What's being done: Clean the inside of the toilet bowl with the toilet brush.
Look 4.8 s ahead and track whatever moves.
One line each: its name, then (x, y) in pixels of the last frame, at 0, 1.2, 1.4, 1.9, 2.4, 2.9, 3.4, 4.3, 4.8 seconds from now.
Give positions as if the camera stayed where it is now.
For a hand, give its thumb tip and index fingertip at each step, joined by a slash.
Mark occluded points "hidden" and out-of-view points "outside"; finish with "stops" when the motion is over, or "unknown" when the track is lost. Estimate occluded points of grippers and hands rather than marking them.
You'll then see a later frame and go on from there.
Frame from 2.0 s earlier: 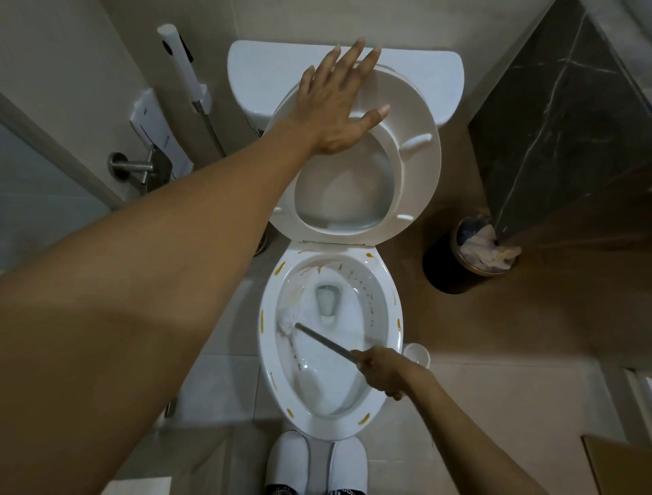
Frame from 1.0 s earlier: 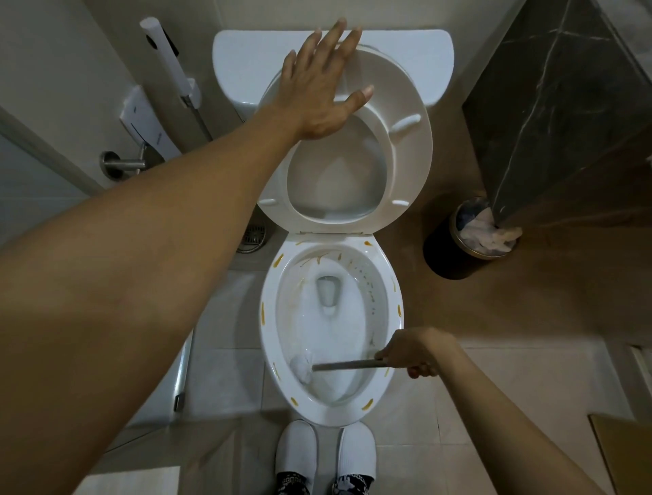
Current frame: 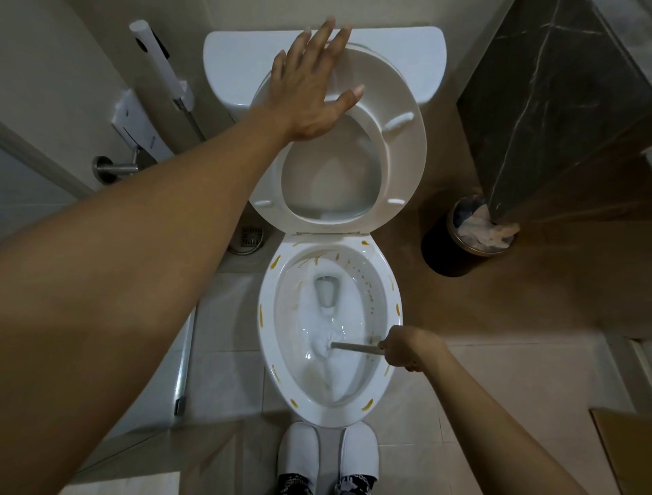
toilet brush with white bristles and metal handle: (359, 348) (334, 333) (342, 352) (339, 341) (333, 333) (351, 304) (330, 305) (339, 297) (348, 291)
right hand: (391, 351)/(390, 352) (368, 340)/(361, 339) (378, 348)/(365, 347) (375, 339)/(358, 335) (369, 331)/(355, 328) (369, 337)/(362, 319) (353, 334)/(351, 323) (363, 324)/(359, 310) (372, 317)/(368, 308)

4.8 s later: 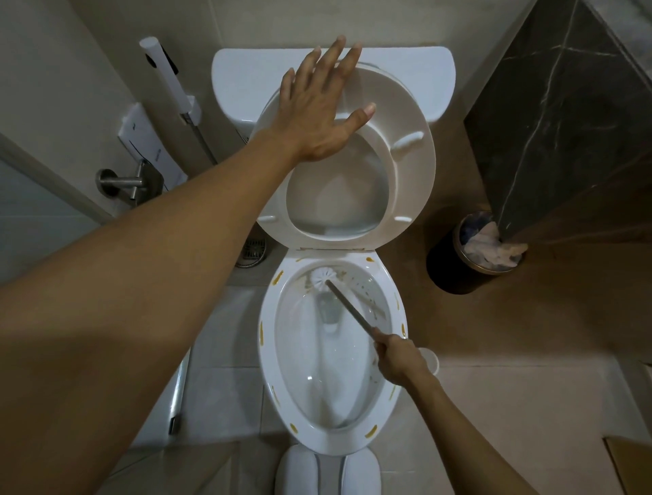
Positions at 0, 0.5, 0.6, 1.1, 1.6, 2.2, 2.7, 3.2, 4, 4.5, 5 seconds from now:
toilet brush with white bristles and metal handle: (352, 310) (335, 338) (334, 313) (333, 332) (335, 346) (358, 382) (363, 368) (348, 364) (342, 317) (364, 324) (373, 326)
right hand: (377, 339)/(373, 329) (374, 337)/(360, 337) (367, 333)/(357, 330) (367, 346)/(359, 352) (369, 349)/(362, 349) (393, 363)/(395, 367) (399, 364)/(396, 364) (386, 352)/(377, 355) (362, 351)/(360, 337) (374, 361)/(372, 346) (383, 361)/(381, 348)

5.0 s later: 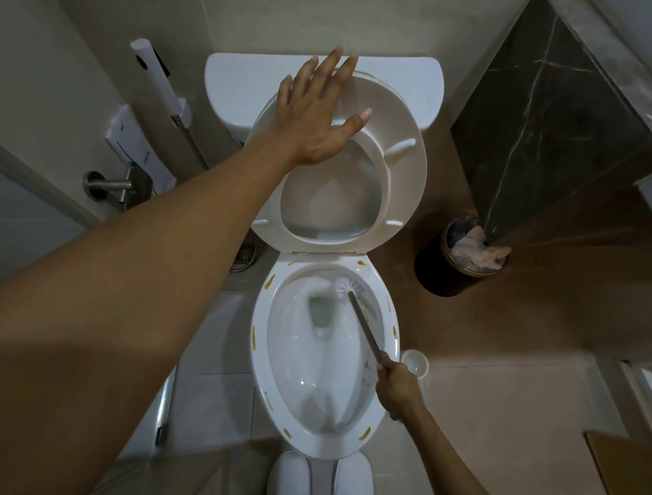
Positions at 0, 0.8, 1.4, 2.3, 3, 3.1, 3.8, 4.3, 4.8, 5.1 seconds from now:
toilet brush with white bristles and metal handle: (367, 329) (345, 322) (346, 325) (327, 333) (347, 378) (348, 382) (376, 373) (375, 383) (370, 356) (378, 337)
left hand: (363, 113)/(350, 56) (364, 112)/(350, 56) (364, 111)/(351, 55) (363, 112)/(349, 54) (364, 111)/(350, 53) (367, 112)/(350, 54) (376, 112)/(368, 58) stops
right hand: (378, 364)/(375, 350) (369, 350)/(362, 340) (367, 352)/(359, 342) (360, 347)/(349, 345) (385, 373)/(373, 370) (387, 376)/(373, 374) (411, 367)/(410, 367) (392, 362)/(394, 356) (393, 357)/(390, 354) (400, 345)/(398, 335)

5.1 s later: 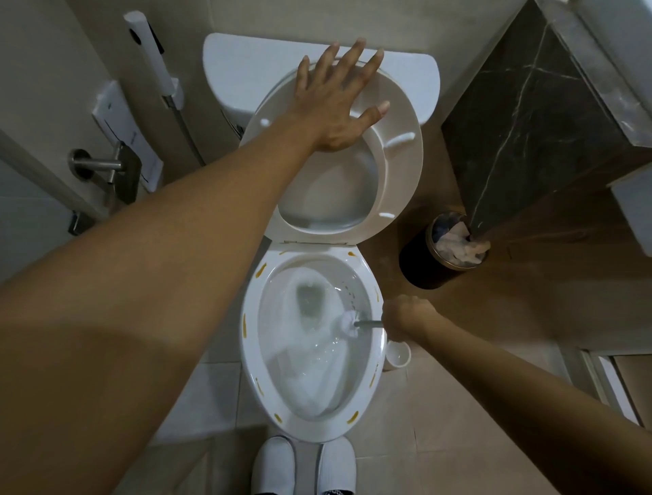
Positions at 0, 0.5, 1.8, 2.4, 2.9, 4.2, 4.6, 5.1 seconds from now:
toilet brush with white bristles and metal handle: (372, 324) (370, 338) (362, 298) (353, 304) (354, 315) (349, 312) (318, 316) (334, 314)
right hand: (393, 330)/(390, 321) (396, 336)/(391, 325) (381, 316)/(379, 302) (379, 330)/(378, 325) (372, 345)/(365, 336) (367, 349)/(360, 332) (339, 346)/(334, 337) (356, 343)/(349, 335)

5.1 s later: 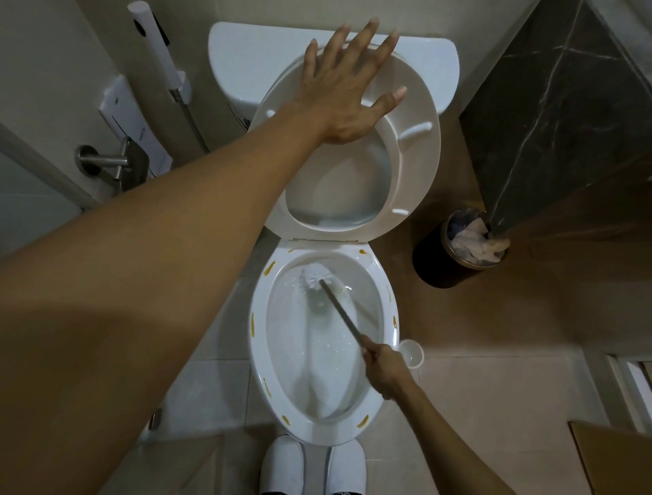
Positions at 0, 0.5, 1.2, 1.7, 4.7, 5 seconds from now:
toilet brush with white bristles and metal handle: (344, 315) (382, 328) (397, 333) (395, 339) (393, 370) (394, 377)
right hand: (367, 346)/(360, 337) (421, 331)/(410, 336) (439, 340)/(437, 349) (430, 348)/(426, 363) (428, 361)/(432, 371) (431, 365)/(437, 379)

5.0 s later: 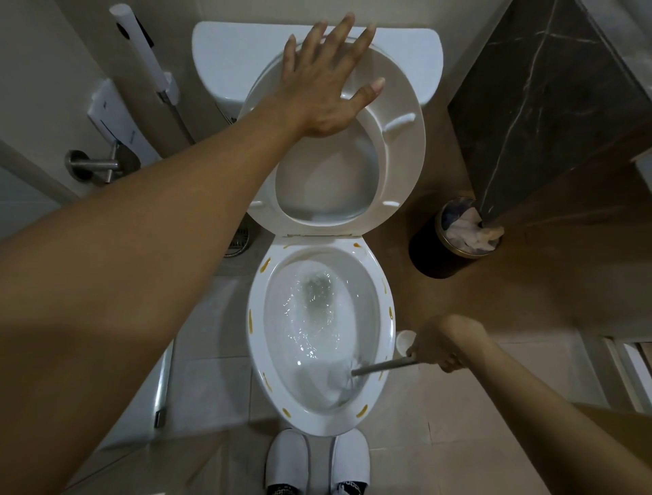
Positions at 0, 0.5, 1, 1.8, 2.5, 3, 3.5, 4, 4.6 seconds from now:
toilet brush with white bristles and metal handle: (387, 365) (333, 336) (344, 345) (338, 310) (347, 298) (331, 353) (325, 315) (374, 296) (365, 303)
right hand: (423, 353)/(429, 366) (369, 335)/(358, 340) (380, 338)/(373, 349) (367, 327)/(361, 326) (372, 318)/(362, 309) (362, 345)/(366, 358) (360, 327)/(351, 324) (405, 321)/(399, 314) (395, 320)/(393, 317)

